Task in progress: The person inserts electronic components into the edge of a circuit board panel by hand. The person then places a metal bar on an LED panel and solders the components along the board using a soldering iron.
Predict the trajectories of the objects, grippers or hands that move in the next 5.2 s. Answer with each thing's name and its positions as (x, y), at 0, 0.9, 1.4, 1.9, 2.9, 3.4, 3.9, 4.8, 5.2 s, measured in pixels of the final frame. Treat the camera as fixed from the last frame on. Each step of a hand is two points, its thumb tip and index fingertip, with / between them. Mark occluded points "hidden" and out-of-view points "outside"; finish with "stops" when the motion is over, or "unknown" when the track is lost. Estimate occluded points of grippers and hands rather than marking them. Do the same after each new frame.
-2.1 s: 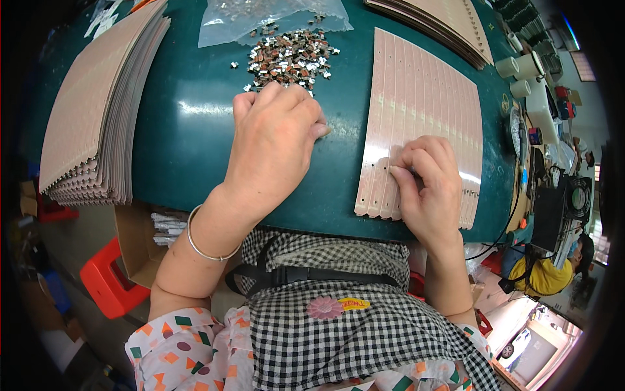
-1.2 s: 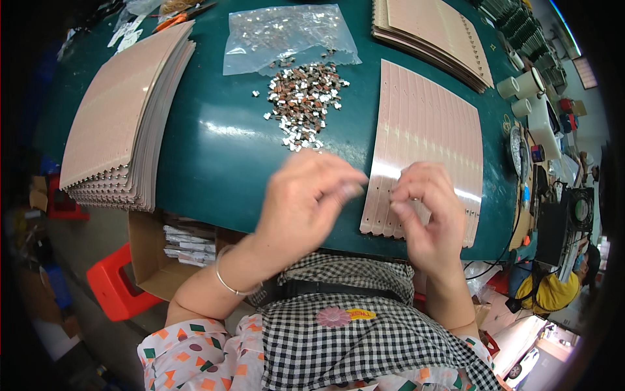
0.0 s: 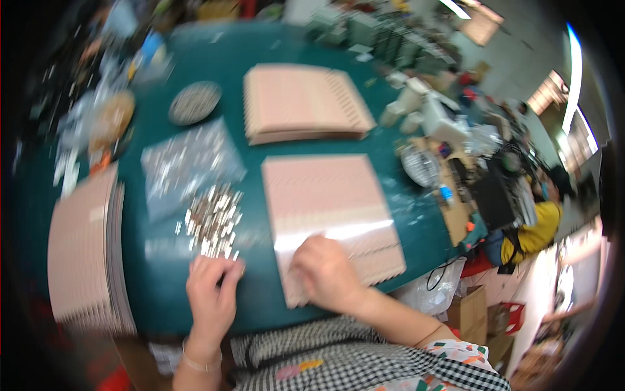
small metal switch component: hidden hidden (284, 291) (286, 299) (297, 267) (299, 266) (296, 268) hidden hidden
left hand: (236, 267)/(236, 268) (272, 276)/(275, 278) (277, 280)/(281, 281) (275, 294)/(276, 296) (301, 314)/(291, 310) (298, 316)/(297, 306) (296, 318)/(297, 305) (271, 302)/(275, 302) (257, 263)/(246, 248)
right hand: (303, 270)/(300, 266) (297, 291)/(301, 284) (293, 295)/(294, 286) (292, 296)/(295, 291) (304, 268)/(303, 265) (305, 268)/(305, 265) (306, 268)/(305, 259) (403, 250)/(407, 246) (418, 233)/(428, 222)

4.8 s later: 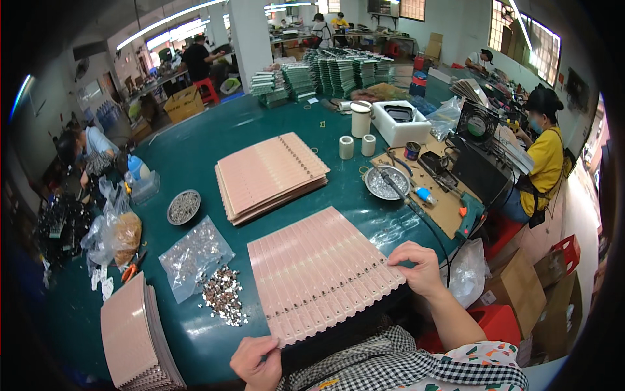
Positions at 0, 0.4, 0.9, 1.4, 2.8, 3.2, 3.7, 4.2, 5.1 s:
left hand: (278, 343)/(277, 341) (248, 316)/(235, 307) (246, 306)/(235, 298) (239, 299)/(238, 298) (264, 298)/(253, 288) (279, 302)/(272, 281) (284, 300)/(274, 282) (275, 296)/(268, 283) (278, 301)/(270, 286)
right hand: (390, 268)/(390, 264) (384, 252)/(389, 239) (384, 248)/(384, 237) (386, 249)/(388, 235) (394, 242)/(393, 228) (395, 246)/(394, 230) (391, 250)/(391, 232) (377, 265)/(373, 238) (379, 267)/(373, 246)

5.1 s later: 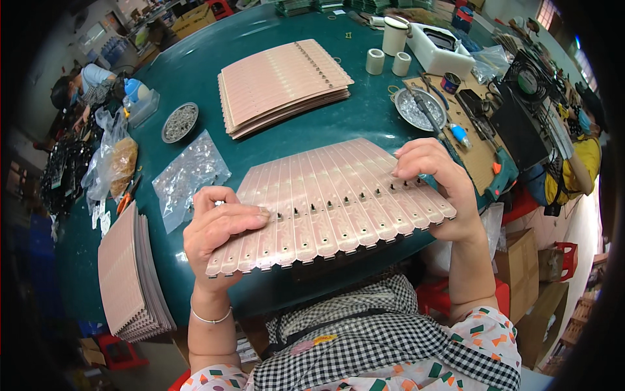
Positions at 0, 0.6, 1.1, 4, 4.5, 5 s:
LED circuit board panel, pink back and white front: (324, 200) (324, 203) (319, 202) (350, 207) (338, 199) (338, 199)
dark flat metal bar: (344, 263) (344, 263) (344, 263) (231, 259) (313, 211) (352, 203)
left hand: (270, 242)/(262, 220) (279, 251)/(269, 221) (271, 234)/(234, 201) (240, 274)/(228, 262) (305, 230)/(293, 211) (357, 214)/(346, 198)
right hand: (404, 212)/(402, 184) (410, 228)/(391, 194) (405, 221)/(412, 187) (404, 245)/(387, 258) (377, 258)/(364, 270) (370, 282)/(361, 284)

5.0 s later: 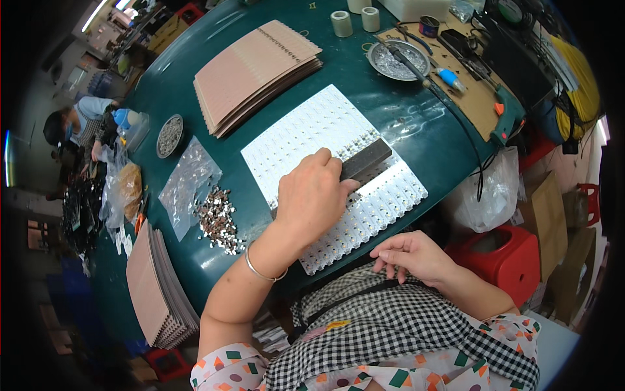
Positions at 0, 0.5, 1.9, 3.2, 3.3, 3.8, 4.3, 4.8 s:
dark flat metal bar: (340, 175) (339, 176) (331, 185) stops
soldering iron: (410, 65) (410, 65) (433, 59) (434, 46) (441, 46) (226, 236) (328, 157) (346, 202)
thin solder wire: hidden hidden hidden hidden hidden hidden (210, 366) (273, 311)
left hand: (350, 185)/(336, 171) (348, 186)/(335, 172) (314, 302)/(311, 287) (276, 360)/(277, 361) (269, 352)/(269, 356) (305, 372)/(286, 364) outside/(233, 388) (276, 324)/(271, 306)
right hand: (379, 253)/(371, 257) (396, 241)/(386, 243) (437, 64)/(433, 57) (435, 38)/(428, 32) (451, 39)/(434, 29) (259, 285)/(249, 269) (362, 201)/(376, 188) (364, 233)/(364, 226)

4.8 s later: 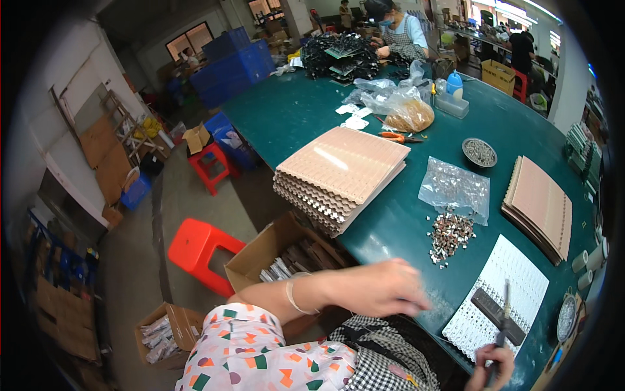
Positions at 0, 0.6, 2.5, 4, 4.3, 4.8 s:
soldering iron: (500, 334) (499, 344) hidden outside stops
thin solder wire: (453, 327) (455, 336) (511, 291) (509, 357) stops
left hand: (404, 324)/(422, 315) (446, 333)/(451, 330) (504, 294)/(503, 289) (496, 355)/(503, 353) (497, 355)/(503, 353) (499, 349)/(505, 348)

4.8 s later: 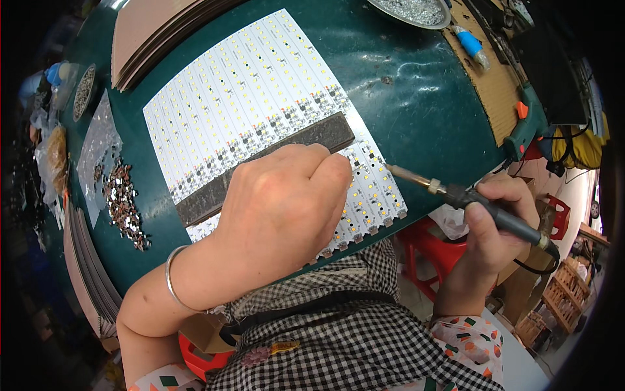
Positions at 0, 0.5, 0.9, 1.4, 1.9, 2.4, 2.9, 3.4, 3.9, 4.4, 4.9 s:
soldering iron: (471, 201) (454, 203) (453, 204) (446, 207) (439, 210) (450, 210) (425, 221) (458, 184) (481, 88) (462, 186) (439, 221)
thin solder wire: (359, 173) (361, 170) (365, 171) (346, 180) (349, 177) (327, 190) (332, 189) (327, 186) hidden hidden hidden
left hand: (335, 185)/(337, 179) (338, 190)/(340, 183) (343, 189)/(344, 184) (319, 196)/(323, 190) (328, 193)/(328, 187) (307, 201)/(306, 197) (311, 203)/(313, 199) (309, 198)/(306, 194) (310, 213)/(289, 212) (307, 209)/(295, 206) (293, 216)/(289, 212)
right hand: (468, 209)/(484, 188) (441, 208)/(461, 188) (442, 215)/(462, 195) (437, 217)/(458, 193) (427, 221)/(450, 199) (447, 220)/(468, 196) (412, 230)/(436, 208) (457, 185)/(474, 163) (480, 94)/(486, 80) (468, 182)/(473, 169) (432, 222)/(445, 208)

